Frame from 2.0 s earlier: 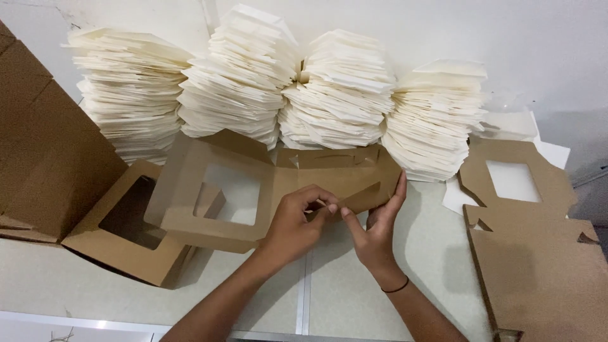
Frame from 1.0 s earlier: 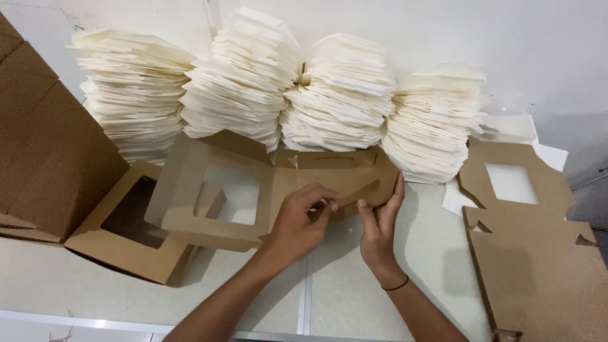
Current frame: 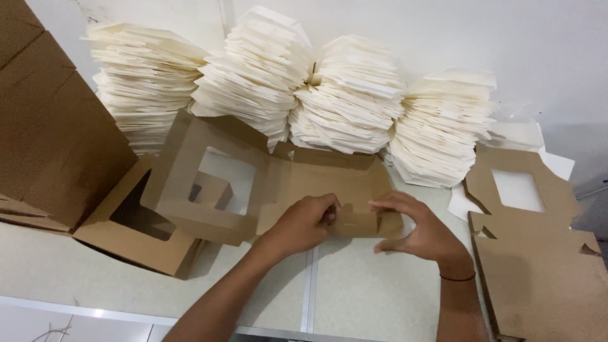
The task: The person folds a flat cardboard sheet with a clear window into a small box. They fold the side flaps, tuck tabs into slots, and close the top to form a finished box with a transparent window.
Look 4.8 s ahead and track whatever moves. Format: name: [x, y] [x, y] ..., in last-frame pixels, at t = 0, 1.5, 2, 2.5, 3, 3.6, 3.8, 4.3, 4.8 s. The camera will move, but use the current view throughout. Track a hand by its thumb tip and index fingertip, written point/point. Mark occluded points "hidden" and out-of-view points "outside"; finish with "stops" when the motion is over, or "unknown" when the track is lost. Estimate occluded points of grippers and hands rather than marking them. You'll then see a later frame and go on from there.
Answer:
brown cardboard box with clear window: [275, 185] [274, 193] [283, 191] [281, 186] [293, 184] [320, 180] [326, 181] stops
left hand: [327, 222]/[336, 221] [344, 231]/[351, 219] [276, 252]/[289, 232] [291, 226]/[292, 226] [303, 231]/[304, 241] [295, 249]/[311, 261] [294, 244]/[314, 255] [302, 246]/[324, 247] [329, 241]/[350, 238]
right hand: [374, 253]/[369, 207] [362, 232]/[353, 224] [372, 225]/[366, 218] [373, 226]/[367, 221] [366, 240]/[362, 236] [363, 260]/[362, 256] [360, 264]/[361, 265] [371, 251]/[369, 253] [377, 247]/[376, 248]

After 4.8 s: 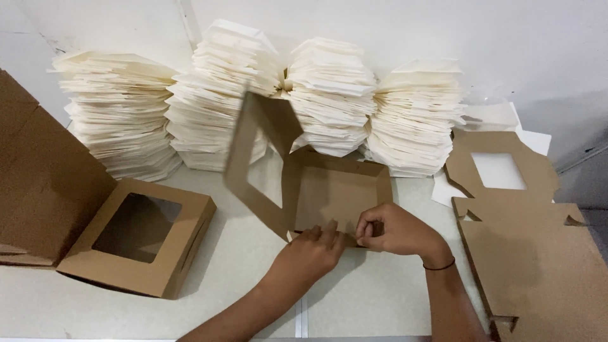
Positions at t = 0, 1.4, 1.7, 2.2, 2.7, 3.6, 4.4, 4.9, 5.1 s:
brown cardboard box with clear window: [304, 182] [308, 203] [295, 202] [293, 199] [293, 197] [328, 141] [322, 172] [319, 173] [314, 174]
left hand: [314, 242]/[333, 237] [333, 255]/[332, 227] [338, 244]/[319, 215] [336, 263]/[333, 224] [338, 274]/[341, 244] [291, 182]/[242, 157] [278, 165]/[279, 148] [266, 166]/[267, 157] [264, 165]/[265, 157]
right hand: [360, 243]/[359, 245] [368, 203]/[363, 195] [352, 216]/[346, 201] [352, 214]/[349, 201] [344, 220]/[342, 188] [382, 201]/[385, 155] [369, 173]/[361, 161] [387, 171]/[372, 167] [386, 172]/[368, 163]

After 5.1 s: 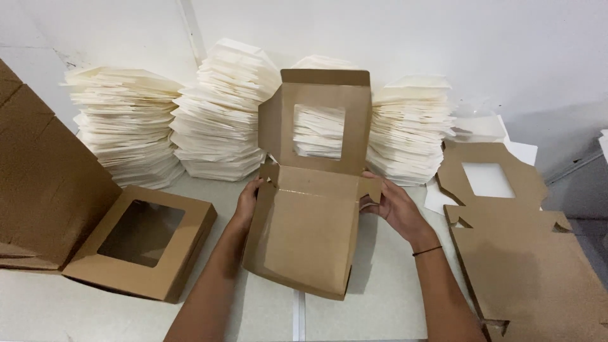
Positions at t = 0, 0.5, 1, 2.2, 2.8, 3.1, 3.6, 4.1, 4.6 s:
brown cardboard box with clear window: [312, 184] [310, 190] [314, 193] [313, 192] [319, 193] [315, 193] [314, 196] [317, 205] [317, 223]
left hand: [263, 175]/[265, 168] [270, 175]/[273, 168] [272, 171]/[276, 161] [266, 182]/[275, 176] [273, 178]/[273, 176] [271, 176]/[271, 193] [274, 190]/[272, 195] [275, 216]/[270, 212] [277, 213]/[278, 196]
right hand: [380, 182]/[363, 173] [359, 202]/[355, 195] [350, 221]/[345, 212] [349, 214]/[358, 209] [347, 200]/[354, 200] [349, 201]/[351, 201] [349, 203]/[351, 202] [346, 202]/[350, 204] [352, 206]/[345, 204]

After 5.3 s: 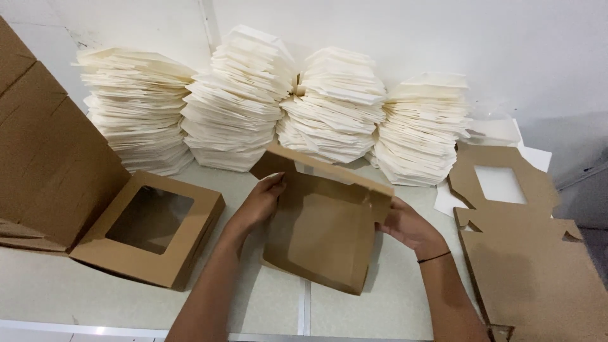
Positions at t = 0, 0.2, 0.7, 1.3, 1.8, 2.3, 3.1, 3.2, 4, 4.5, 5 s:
brown cardboard box with clear window: [323, 217] [315, 222] [322, 200] [329, 203] [335, 202] [343, 193] [345, 205] [345, 206] [344, 206] [343, 207] [343, 217]
left hand: [282, 184]/[282, 172] [285, 178]/[283, 165] [285, 174]/[285, 171] [298, 174]/[294, 168] [290, 172]/[295, 163] [304, 176]/[304, 167] [307, 182]/[310, 169] [305, 182]/[310, 167] [301, 180]/[309, 166] [299, 179]/[307, 164] [303, 178]/[310, 161]
right hand: [375, 212]/[363, 192] [372, 195]/[358, 187] [367, 193]/[367, 211] [368, 187]/[367, 206] [370, 196]/[371, 192] [367, 185]/[369, 199] [373, 193]/[376, 201] [373, 186]/[377, 194] [364, 184]/[378, 185] [366, 182]/[377, 183] [370, 188]/[378, 183]

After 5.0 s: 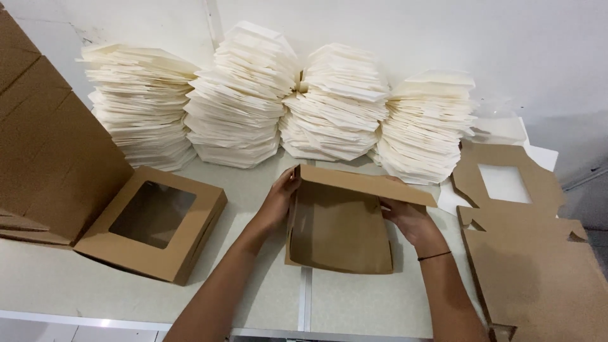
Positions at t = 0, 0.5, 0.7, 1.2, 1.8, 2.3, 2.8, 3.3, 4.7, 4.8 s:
brown cardboard box with clear window: [344, 215] [340, 204] [337, 203] [331, 206] [382, 144] [347, 148] [308, 209] [293, 213] stops
left hand: [304, 175]/[312, 158] [301, 177]/[295, 165] [292, 180]/[289, 166] [294, 169]/[293, 157] [257, 168]/[261, 147] [334, 240]/[321, 224] [337, 252]/[326, 214] [330, 238]/[332, 219] [282, 244]/[287, 224] [281, 246]/[286, 225]
right hand: [372, 186]/[380, 181] [364, 188]/[376, 181] [366, 182]/[364, 188] [373, 184]/[371, 173] [415, 176]/[415, 166] [401, 196]/[402, 174] [364, 220]/[355, 180] [348, 230]/[345, 189] [317, 254]/[324, 233] [318, 257]/[327, 235]

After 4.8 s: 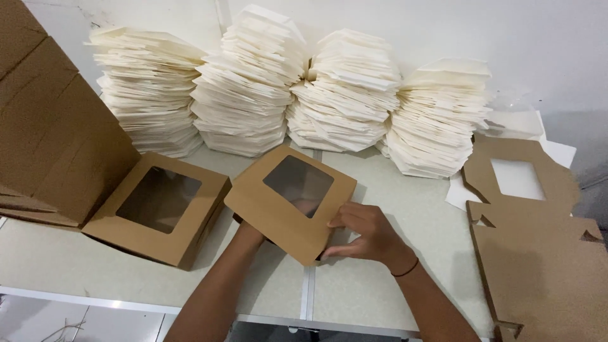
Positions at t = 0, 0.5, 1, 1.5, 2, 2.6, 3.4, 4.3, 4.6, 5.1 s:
brown cardboard box with clear window: [292, 204] [290, 200] [292, 197] [289, 202] [284, 200] [288, 204] [293, 198] [309, 194] [323, 199] [326, 195]
left hand: [283, 238]/[289, 217] [328, 229]/[327, 203] [334, 228]/[327, 199] [338, 230]/[332, 200] [303, 227]/[304, 207] [353, 252]/[349, 227] [374, 307]/[381, 302] [295, 242]/[295, 198] [307, 239]/[301, 206] [300, 224]/[296, 197]
right hand: [319, 250]/[329, 229] [330, 230]/[334, 209] [342, 216]/[346, 194] [333, 241]/[330, 220] [342, 227]/[342, 220] [333, 254]/[333, 207] [351, 211]/[348, 188] [368, 236]/[363, 233] [331, 249]/[324, 236] [333, 249]/[326, 242]

